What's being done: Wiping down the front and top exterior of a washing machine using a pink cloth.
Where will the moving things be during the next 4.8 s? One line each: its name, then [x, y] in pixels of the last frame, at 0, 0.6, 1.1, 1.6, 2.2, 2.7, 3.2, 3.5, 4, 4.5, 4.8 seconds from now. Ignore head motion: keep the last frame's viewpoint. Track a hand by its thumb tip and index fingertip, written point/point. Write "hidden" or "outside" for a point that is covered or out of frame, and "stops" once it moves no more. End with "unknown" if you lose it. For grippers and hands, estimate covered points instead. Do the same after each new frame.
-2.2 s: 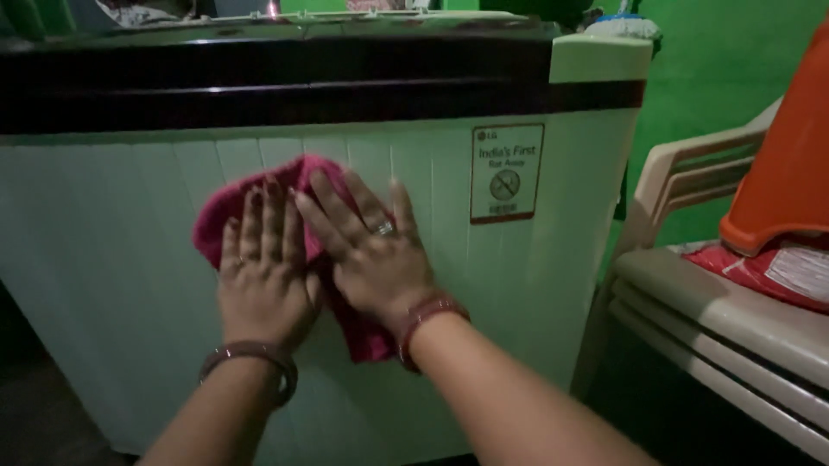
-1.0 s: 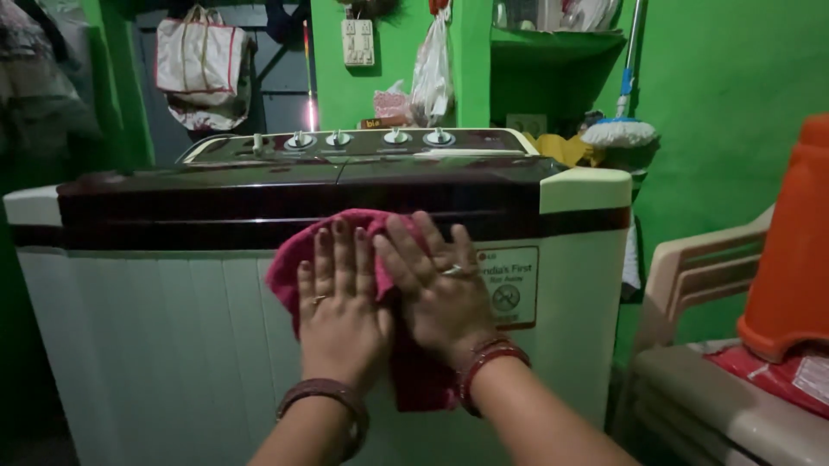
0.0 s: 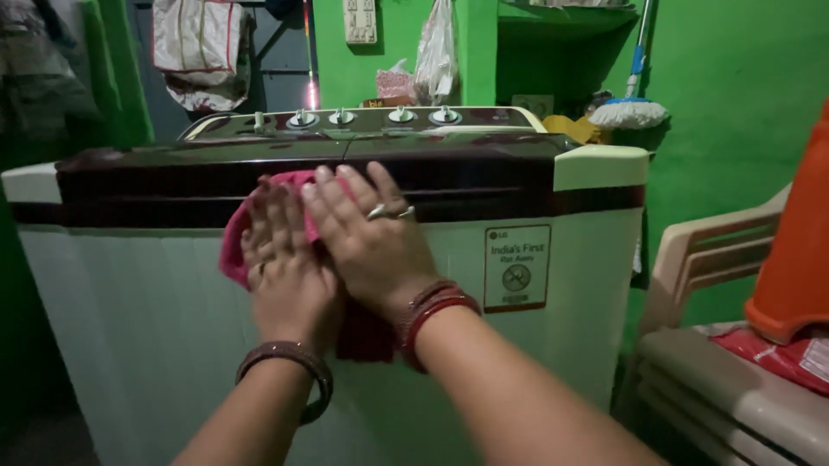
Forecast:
pink cloth: [324, 249] [384, 193] [335, 196] [414, 199] [326, 185] [362, 183] [414, 177] [331, 180] [352, 180] [443, 185] [400, 185]
left hand: [322, 247]/[284, 186] [380, 166]/[368, 123] [328, 158]/[315, 127] [407, 150]/[394, 127] [305, 124]/[303, 114] [341, 104]/[336, 120] [401, 106]/[391, 116] [314, 107]/[312, 121] [336, 114]/[329, 125] [432, 126]/[419, 135] [382, 126]/[369, 129]
right hand: [330, 226]/[309, 183] [395, 155]/[403, 122] [331, 137]/[338, 126] [427, 146]/[410, 124] [316, 110]/[337, 126] [363, 115]/[363, 115] [409, 102]/[419, 119] [327, 100]/[348, 119] [356, 106]/[371, 123] [452, 115]/[450, 117] [400, 120]/[405, 125]

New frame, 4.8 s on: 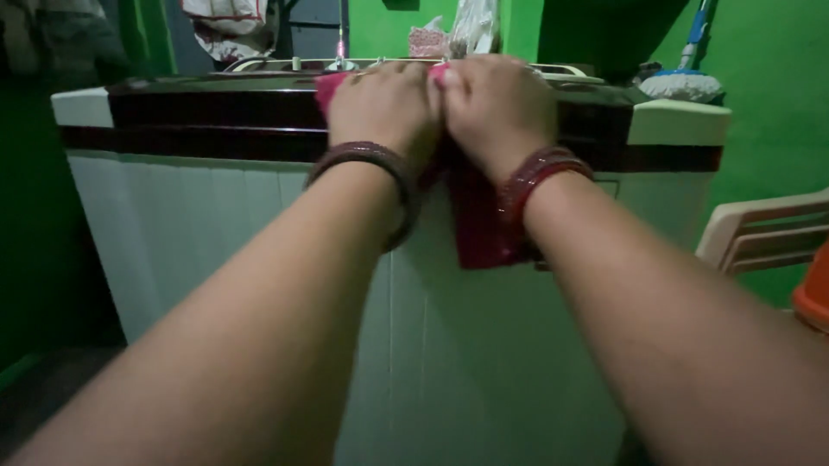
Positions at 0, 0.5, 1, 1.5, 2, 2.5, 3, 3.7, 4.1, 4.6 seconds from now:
pink cloth: [443, 140] [379, 138] [474, 133] [386, 130] [427, 132] [488, 138] [374, 129] [487, 137] [396, 143] [307, 150]
left hand: [433, 76]/[417, 81] [367, 68]/[351, 90] [463, 56]/[448, 64] [375, 59]/[365, 76] [421, 66]/[404, 80] [486, 73]/[468, 76] [359, 64]/[353, 64] [486, 63]/[468, 68] [388, 101]/[377, 66] [295, 153]/[266, 90]
right hand: [451, 72]/[453, 79] [381, 74]/[376, 74] [481, 59]/[480, 66] [385, 51]/[406, 68] [431, 56]/[434, 77] [495, 61]/[493, 67] [372, 55]/[385, 73] [503, 59]/[502, 73] [403, 81]/[414, 70] [299, 153]/[274, 90]

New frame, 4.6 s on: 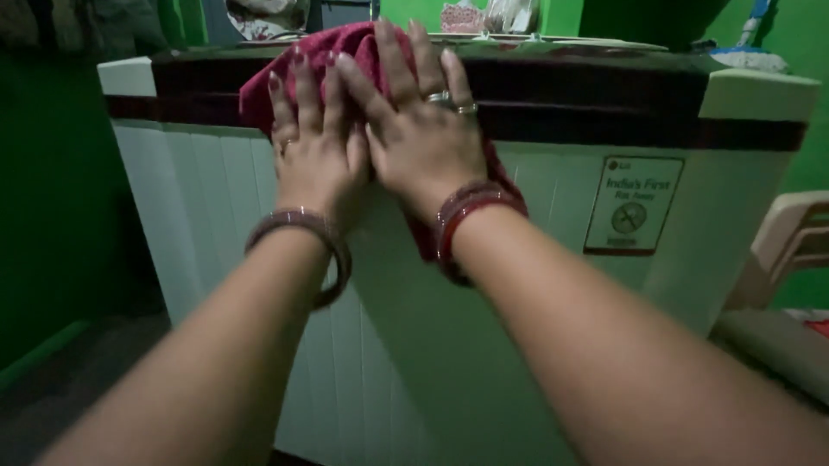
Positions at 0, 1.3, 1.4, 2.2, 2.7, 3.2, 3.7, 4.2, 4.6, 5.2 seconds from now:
pink cloth: [373, 123] [431, 279] [431, 305] [437, 256] [473, 295] [506, 262] [491, 312] [513, 290] [500, 353] [562, 298]
left hand: [360, 126]/[335, 62] [434, 296]/[416, 238] [433, 322]/[422, 265] [436, 265]/[419, 205] [475, 307]/[492, 251] [510, 283]/[509, 225] [510, 312]/[528, 271] [514, 278]/[520, 216] [503, 359]/[495, 297] [577, 308]/[584, 249]
right hand: [368, 125]/[348, 60] [440, 307]/[432, 257] [450, 339]/[439, 285] [441, 279]/[435, 219] [489, 315]/[476, 263] [526, 274]/[534, 222] [512, 352]/[508, 299] [526, 293]/[519, 247] [515, 376]/[504, 324] [571, 299]/[580, 252]

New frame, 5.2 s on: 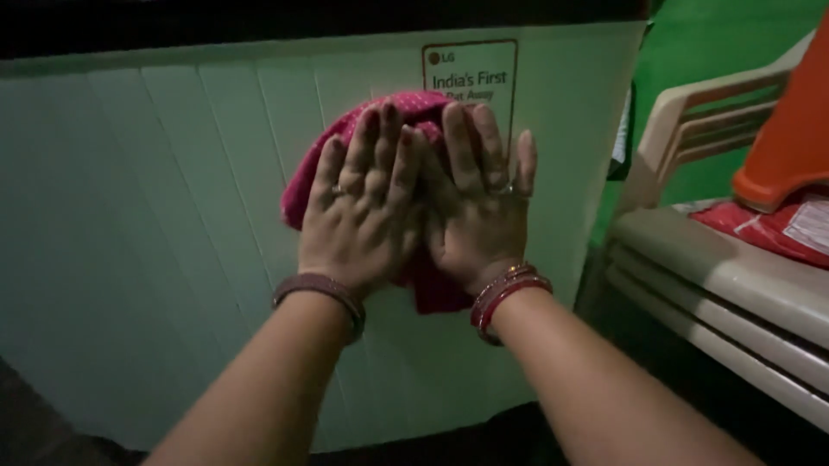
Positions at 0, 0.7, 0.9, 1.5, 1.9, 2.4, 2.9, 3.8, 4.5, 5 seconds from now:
pink cloth: [404, 188] [423, 271] [452, 192] [486, 252] [455, 167] [434, 179] [389, 216] [337, 244] [282, 194] [286, 310]
left hand: [422, 196]/[415, 124] [430, 290]/[439, 232] [468, 211]/[478, 141] [506, 268]/[519, 212] [464, 183]/[455, 115] [441, 195]/[398, 132] [399, 230]/[380, 176] [338, 259]/[312, 207] [286, 203]/[227, 144] [292, 311]/[254, 263]
right hand: [419, 189]/[410, 129] [447, 283]/[451, 235] [468, 202]/[490, 142] [504, 256]/[530, 211] [470, 178]/[475, 106] [457, 191]/[473, 128] [408, 223]/[411, 171] [347, 258]/[325, 205] [285, 212]/[255, 157] [292, 317]/[260, 275]

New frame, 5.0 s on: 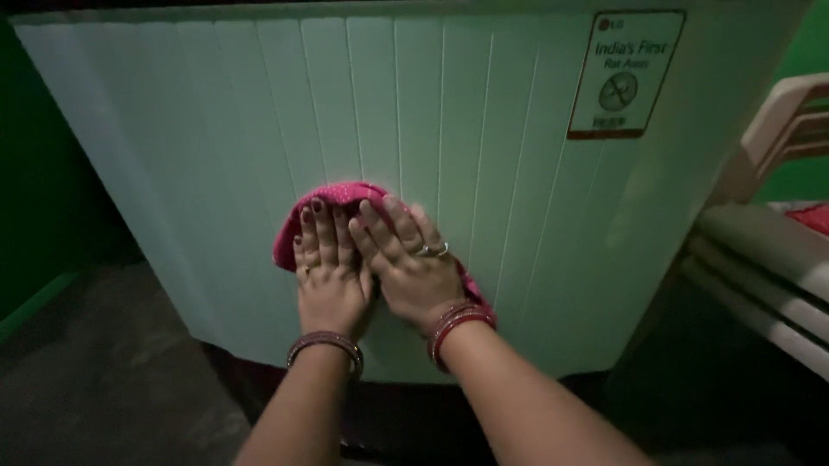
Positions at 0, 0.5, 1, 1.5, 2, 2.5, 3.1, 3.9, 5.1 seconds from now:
pink cloth: [365, 252] [314, 140] [311, 219] [319, 190] [324, 233] [327, 218] [380, 135] [383, 98] [402, 106]
left hand: [366, 257]/[342, 210] [315, 153]/[280, 92] [322, 229]/[299, 182] [332, 199]/[315, 141] [341, 240]/[328, 190] [338, 230]/[327, 183] [388, 156]/[383, 106] [387, 122]/[374, 63] [402, 136]/[394, 77]
right hand: [371, 258]/[352, 218] [309, 156]/[280, 96] [318, 235]/[307, 183] [345, 207]/[325, 170] [350, 253]/[331, 209] [368, 224]/[329, 187] [398, 150]/[384, 96] [416, 119]/[395, 46] [436, 138]/[406, 61]

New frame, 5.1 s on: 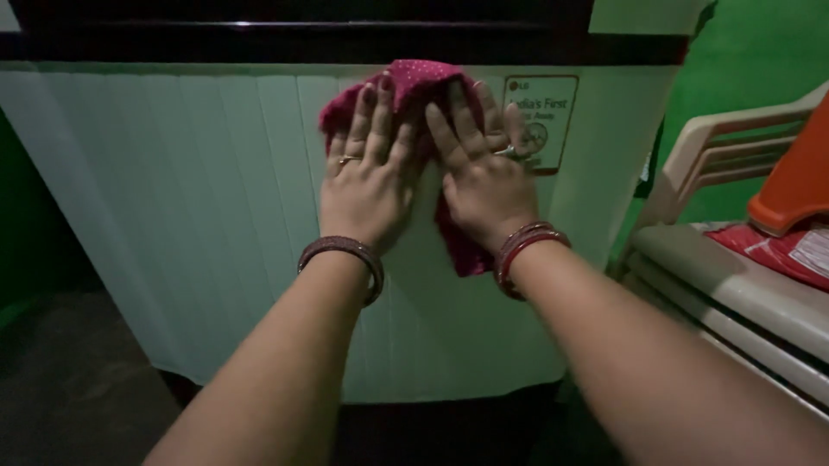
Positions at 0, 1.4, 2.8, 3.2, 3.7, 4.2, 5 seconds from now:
pink cloth: [420, 142] [355, 133] [443, 116] [541, 118] [461, 108] [536, 108] [389, 118]
left hand: [419, 168]/[412, 118] [356, 160]/[339, 100] [434, 132]/[428, 71] [544, 141]/[548, 77] [447, 136]/[439, 66] [525, 121]/[547, 66] [393, 131]/[371, 58]
right hand: [446, 170]/[427, 106] [370, 154]/[352, 87] [459, 143]/[452, 79] [553, 144]/[582, 72] [458, 135]/[466, 66] [534, 127]/[577, 66] [403, 148]/[381, 89]

